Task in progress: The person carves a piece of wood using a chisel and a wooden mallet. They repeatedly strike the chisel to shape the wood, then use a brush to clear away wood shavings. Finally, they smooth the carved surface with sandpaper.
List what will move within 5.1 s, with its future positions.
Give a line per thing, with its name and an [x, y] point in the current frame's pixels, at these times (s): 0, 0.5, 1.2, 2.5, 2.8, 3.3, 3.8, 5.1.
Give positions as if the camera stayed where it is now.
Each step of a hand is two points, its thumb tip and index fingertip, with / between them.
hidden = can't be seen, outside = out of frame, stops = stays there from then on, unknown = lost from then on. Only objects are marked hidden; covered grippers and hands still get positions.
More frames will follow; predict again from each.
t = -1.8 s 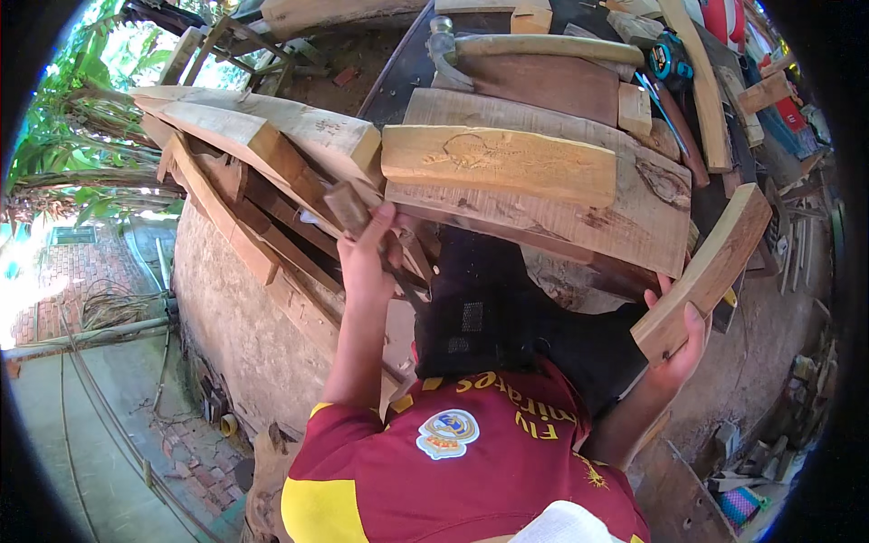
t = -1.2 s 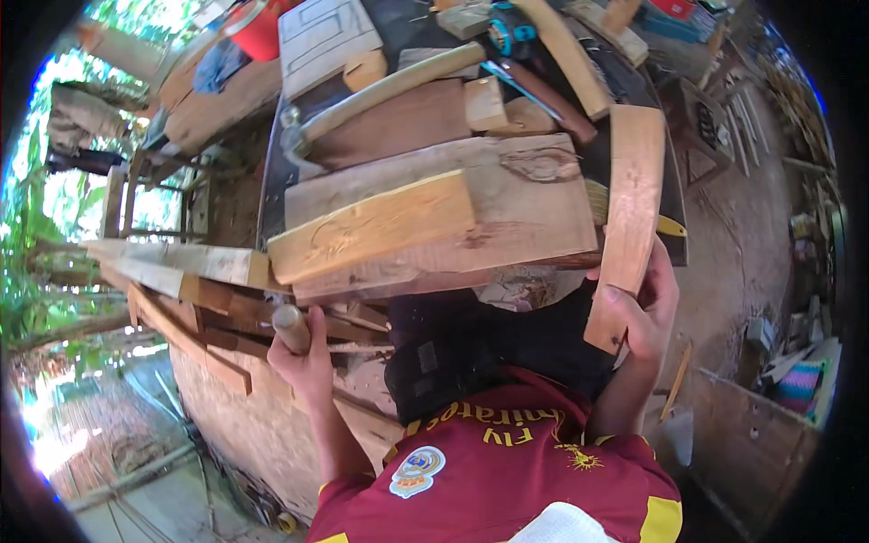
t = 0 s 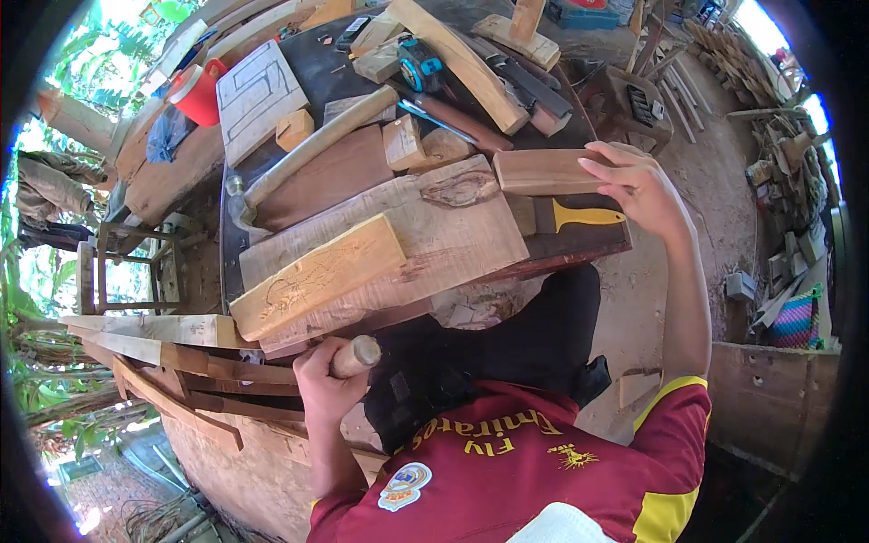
wooden block mallet: [557, 171] [578, 169] stops
chisel with light wooden handle: [348, 362] [368, 393] [336, 270] [340, 85] stops
long chisel with dark brown handle: [445, 115] [445, 115] [445, 115] [468, 132] [470, 125] [317, 37] [177, 146] [438, 245]
left hand: [365, 354]/[351, 348] [403, 392]/[397, 379] [347, 285]/[330, 231] [438, 135]/[457, 122] [428, 123]/[464, 111] [244, 12]/[259, 5] [56, 125]/[93, 85] [540, 260]/[497, 237]
right hand: [604, 187]/[583, 159] [467, 138]/[458, 117] [592, 208]/[599, 199] [574, 211]/[586, 195] [574, 212]/[586, 198] [581, 210]/[592, 198] [588, 205]/[593, 197] [596, 207]/[609, 195]

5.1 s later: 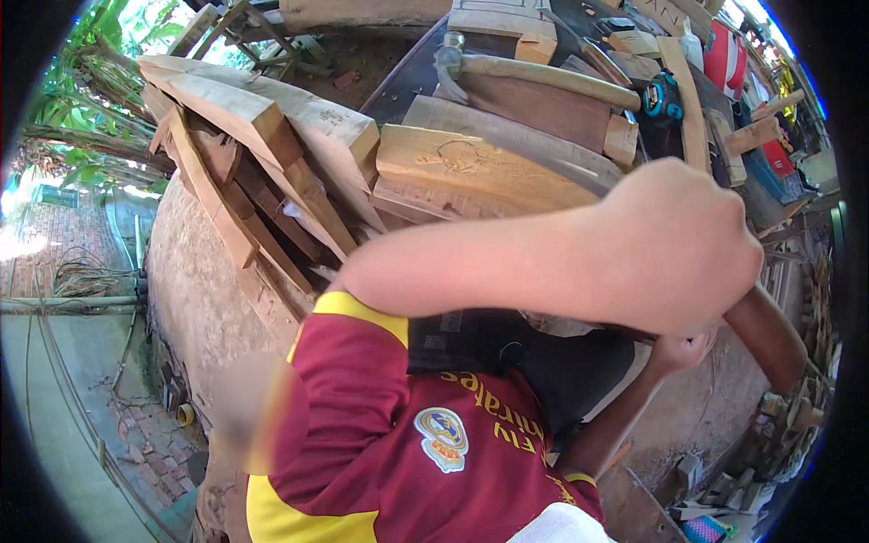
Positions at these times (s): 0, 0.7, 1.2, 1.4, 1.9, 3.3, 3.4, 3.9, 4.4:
long chisel with dark brown handle: [665, 238] [673, 240] [684, 204] [690, 190] outside [624, 21] [632, 27] [700, 71] [615, 13]
left hand: [702, 307]/[684, 267] [685, 286]/[691, 262] [736, 278]/[710, 220] [743, 246]/[718, 197] outside outside outside [762, 88]/[743, 82] [654, 11]/outside
right hand: [686, 308]/[699, 308] [687, 306]/[701, 306] [697, 311]/[707, 308] [695, 304]/[703, 304] [729, 306]/[737, 304] [687, 278]/[720, 252] [686, 277]/[720, 253] [702, 301]/[733, 275] [716, 310]/[746, 300]

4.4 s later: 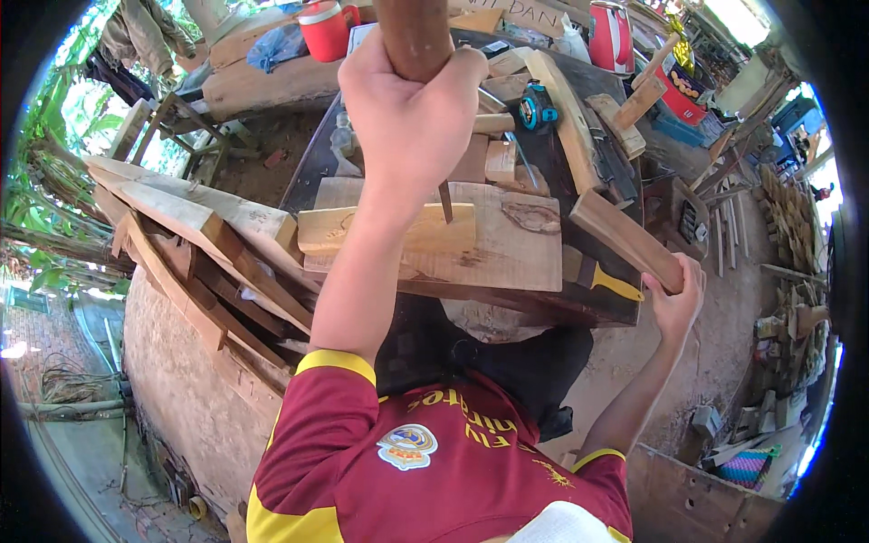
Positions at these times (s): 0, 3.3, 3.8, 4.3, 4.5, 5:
wooden block mallet: [627, 240] hidden [801, 293] hidden [801, 215] [804, 216]
long chisel with dark brown handle: [424, 81] [475, 202] [608, 187] [610, 180] [603, 171] [602, 169]
left hand: [460, 59]/[444, 50] [565, 80]/[546, 85] [639, 185]/[641, 155] [652, 188]/[649, 151] [647, 181]/[647, 145] [648, 181]/[648, 151]

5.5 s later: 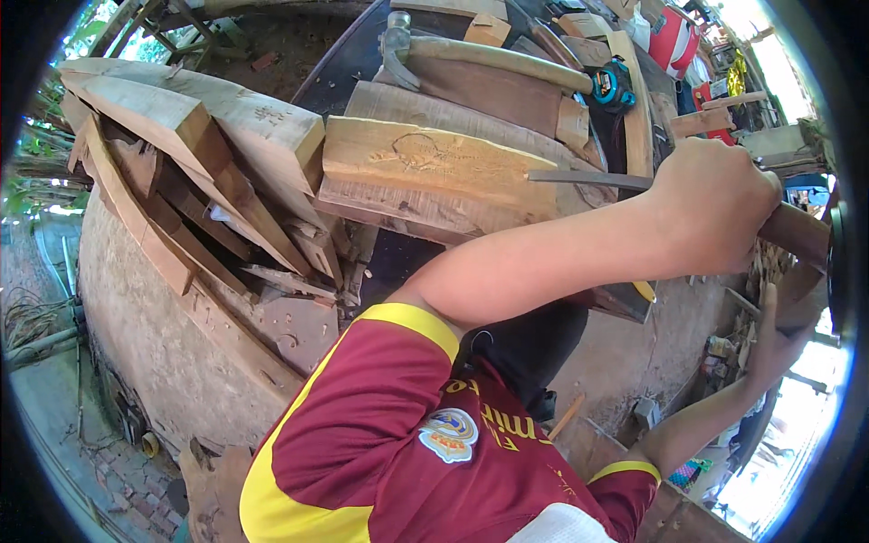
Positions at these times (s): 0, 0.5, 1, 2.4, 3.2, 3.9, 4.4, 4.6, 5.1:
wooden block mallet: [801, 292] [794, 290] [795, 297] [779, 357] [774, 343] [759, 307] [760, 275] [758, 310] [759, 331]
long chisel with dark brown handle: [699, 201] [698, 201] [694, 199] [674, 201] [674, 198] [671, 200] stops
left hand: [732, 236]/[740, 208] [729, 237]/[735, 211] [727, 236]/[733, 212] [707, 239]/[710, 219] [706, 230]/[712, 207] stops
right hand: [780, 294]/[812, 302] [773, 287]/[801, 295] [776, 297]/[801, 300] [763, 344]/[774, 347] [755, 331]/[766, 330] [733, 303]/[758, 308] [724, 308]/[754, 315] [732, 319]/[754, 319] [742, 327]/[759, 326]

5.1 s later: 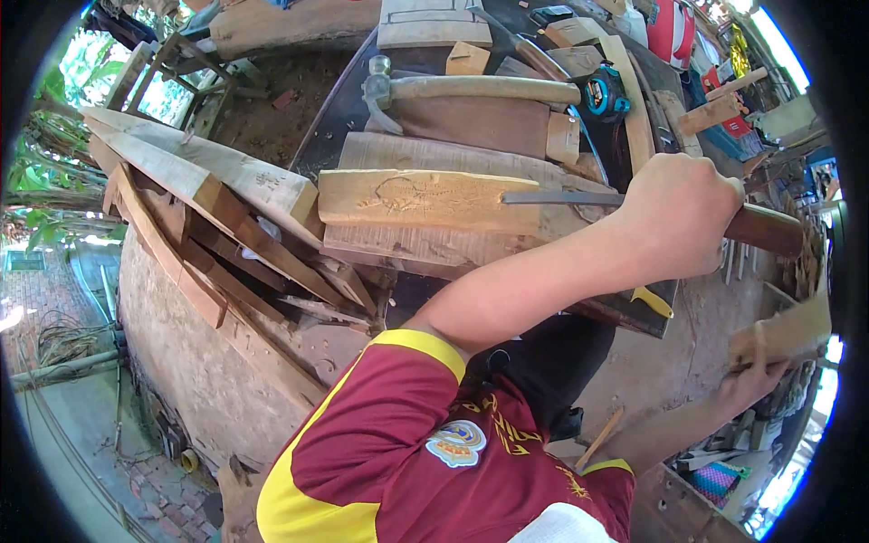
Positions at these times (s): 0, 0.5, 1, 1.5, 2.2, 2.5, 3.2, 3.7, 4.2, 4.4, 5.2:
wooden block mallet: [783, 333] [777, 313] [797, 333] [776, 346] [761, 260] [783, 306] [786, 252] [772, 244] [786, 253] [782, 272] [722, 305]
long chisel with dark brown handle: [663, 209] [662, 209] [660, 205] [657, 203] [651, 182] [643, 183] [647, 179] [647, 180] [645, 178] [642, 177] [642, 210]
left hand: [703, 236]/[707, 212] [700, 238]/[703, 217] [699, 240]/[703, 216] [696, 230]/[698, 209] [680, 202]/[685, 189] [684, 201]/[688, 183] [685, 204]/[685, 184] [685, 206]/[686, 185] [684, 209]/[683, 189] [682, 204]/[682, 184] [673, 239]/[675, 221]
right hand: [765, 330]/[784, 326] [748, 320]/[763, 314] [773, 323]/[789, 324] [745, 326]/[767, 335] [716, 305]/[763, 301] [732, 296]/[770, 304] [744, 298]/[771, 292] [741, 288]/[762, 277] [746, 281]/[771, 277] [741, 270]/[767, 277] [666, 322]/[698, 315]

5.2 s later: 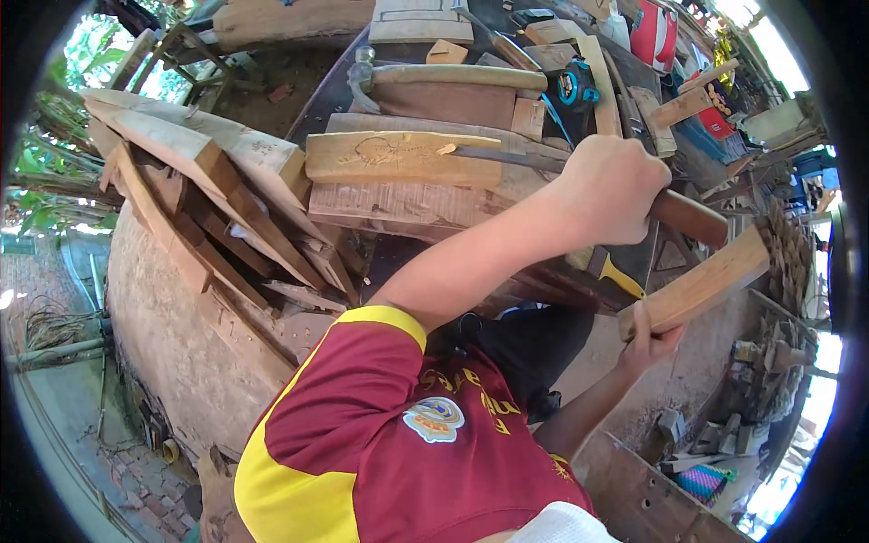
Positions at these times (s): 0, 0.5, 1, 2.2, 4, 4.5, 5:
wooden block mallet: [697, 288] [662, 277] [659, 285] [574, 208] [703, 292] [711, 300] [736, 383]
long chisel with dark brown handle: [604, 183] [583, 278] [590, 289] [419, 238] [600, 266] [604, 261] [604, 251]
yellowish carved wood piece: [403, 159] [405, 187] [410, 184] [393, 177] [403, 194] stops
left hand: [636, 210]/[637, 194] [607, 314]/[616, 294] [611, 330]/[622, 311] [454, 239]/[484, 194] [639, 287]/[649, 267] [641, 286]/[652, 266] [638, 269]/[647, 255]
right hand: [640, 305]/[673, 299] [597, 321]/[631, 307] [584, 337]/[619, 316] [538, 279]/[556, 227] [641, 335]/[650, 310] [641, 347]/[665, 321] [719, 363]/[738, 363]

